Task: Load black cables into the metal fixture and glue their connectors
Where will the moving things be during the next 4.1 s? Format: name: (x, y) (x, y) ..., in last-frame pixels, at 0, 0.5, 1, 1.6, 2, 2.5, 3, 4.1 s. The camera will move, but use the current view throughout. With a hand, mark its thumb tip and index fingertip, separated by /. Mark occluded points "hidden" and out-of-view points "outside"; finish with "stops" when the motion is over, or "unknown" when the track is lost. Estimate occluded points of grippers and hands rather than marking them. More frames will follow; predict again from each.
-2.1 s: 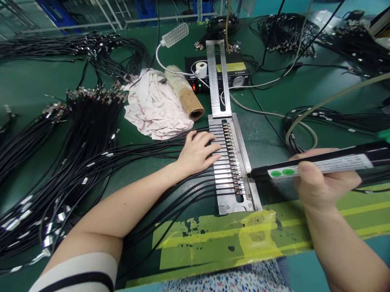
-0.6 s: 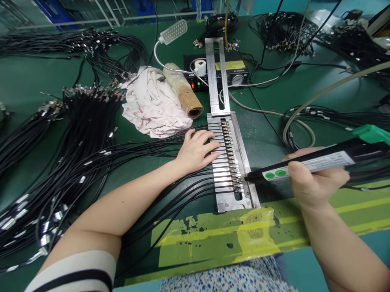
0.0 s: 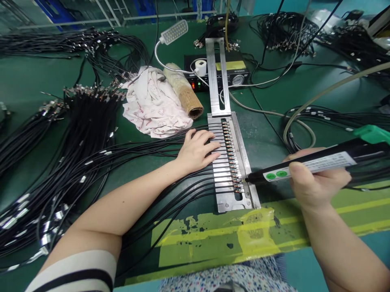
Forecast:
black glue syringe with green cap: (319, 161) (330, 163) (320, 162) (320, 162) (320, 162) (320, 163) (324, 164) (320, 168)
right hand: (288, 161)/(289, 161) (302, 158)/(301, 158) (288, 161)/(288, 163) (287, 162)/(290, 160) (287, 163)/(290, 161) (286, 164)/(289, 161) (293, 162)/(293, 160) (286, 167)/(288, 168)

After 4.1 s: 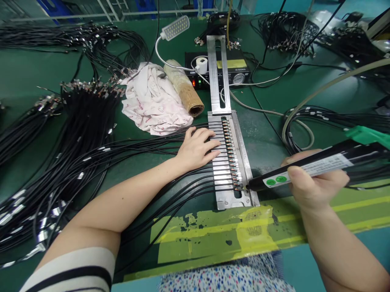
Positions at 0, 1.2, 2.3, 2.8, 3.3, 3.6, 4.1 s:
black glue syringe with green cap: (319, 165) outside (251, 136) (251, 154) (286, 143) (272, 121) (254, 108)
taped cardboard tube: (184, 88) (184, 88) (184, 88) (184, 91) (245, 67) (256, 74) (251, 69)
left hand: (219, 151)/(219, 145) (220, 153)/(222, 144) (184, 103)/(181, 104) (190, 86)/(189, 97) (259, 66)/(247, 79) (265, 74)/(256, 84) (260, 79)/(244, 76)
right hand: (286, 165)/(288, 166) (365, 142)/(380, 116) (259, 136)/(242, 136) (254, 157)/(241, 156) (292, 145)/(273, 144) (273, 122)/(263, 120) (274, 119)/(253, 106)

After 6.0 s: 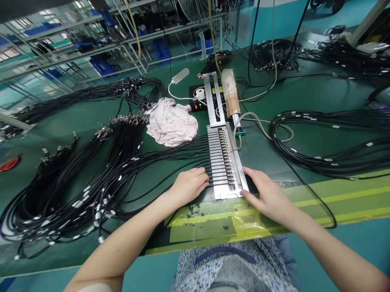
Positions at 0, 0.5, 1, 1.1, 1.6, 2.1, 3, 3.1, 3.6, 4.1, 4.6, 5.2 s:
single black cable: hidden (174, 189) (173, 195) (167, 193) (151, 181) (149, 174) (138, 178) (138, 178) (138, 178) (141, 175) (145, 176) (146, 176)
pale pink cloth: (171, 123) (171, 123) (171, 123) (171, 123) (172, 123) (183, 120) (169, 122) (169, 121) (169, 122) (177, 122) (169, 118) (168, 119)
left hand: (208, 182)/(205, 183) (210, 179)/(207, 183) (197, 177)/(195, 179) (184, 166)/(183, 166) (139, 140)/(141, 138) (130, 136)/(140, 139) (132, 136)/(141, 142) (132, 137)/(141, 143) (131, 137)/(140, 142) (124, 135)/(138, 138) (133, 136)/(141, 140) (134, 137)/(144, 142)
right hand: (245, 190)/(241, 170) (239, 195)/(239, 171) (239, 194)/(240, 173) (241, 195)/(242, 173) (172, 127)/(170, 129) (146, 126)/(150, 124) (131, 132)/(146, 132) (133, 132)/(146, 130) (134, 133)/(143, 131) (151, 114)/(151, 103) (132, 131)/(139, 134) (129, 133)/(139, 136)

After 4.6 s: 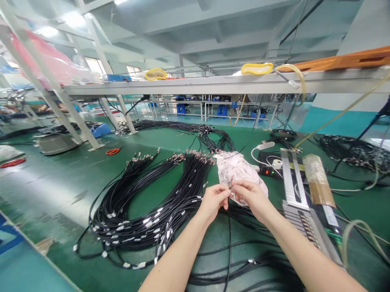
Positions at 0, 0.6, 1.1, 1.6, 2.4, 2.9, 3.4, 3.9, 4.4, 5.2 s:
single black cable: (230, 242) (236, 243) (234, 245) (235, 244) (241, 245) (236, 243) (230, 239) stops
right hand: (233, 186)/(230, 187) (233, 187)/(235, 192) (239, 185)/(242, 193) (237, 186)/(241, 192) (238, 187)/(243, 194) (242, 175)/(241, 179) (236, 177)/(229, 174) (231, 186)/(229, 189) (234, 192)/(232, 192) (234, 194)/(233, 193)

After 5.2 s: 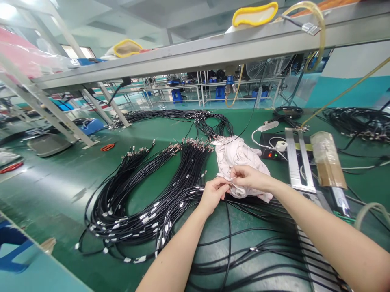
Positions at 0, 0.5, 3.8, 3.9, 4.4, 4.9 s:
hinged metal fixture: (316, 243) (316, 243) (360, 269) outside (359, 281) (345, 264)
single black cable: (230, 233) (230, 233) (198, 223) stops
left hand: (231, 185)/(232, 185) (231, 185)/(231, 184) (258, 224)/(258, 213) (278, 248)/(285, 239) outside outside
right hand: (233, 183)/(232, 182) (231, 180)/(232, 178) outside/(387, 127) outside outside outside

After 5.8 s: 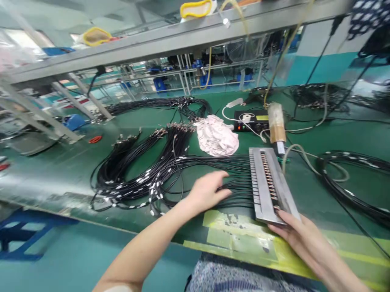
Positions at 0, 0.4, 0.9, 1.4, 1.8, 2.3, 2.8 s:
hinged metal fixture: (272, 186) (314, 209) outside outside outside outside outside
bunch of black cables: (198, 180) (201, 194) (222, 193) (311, 160) (309, 140) (303, 140) (310, 141)
left hand: (228, 191)/(227, 178) (183, 173)/(175, 152) (194, 160)/(195, 153) (308, 114)/(306, 112) (309, 107)/(308, 106) (299, 113)/(298, 113) (303, 125)/(306, 116)

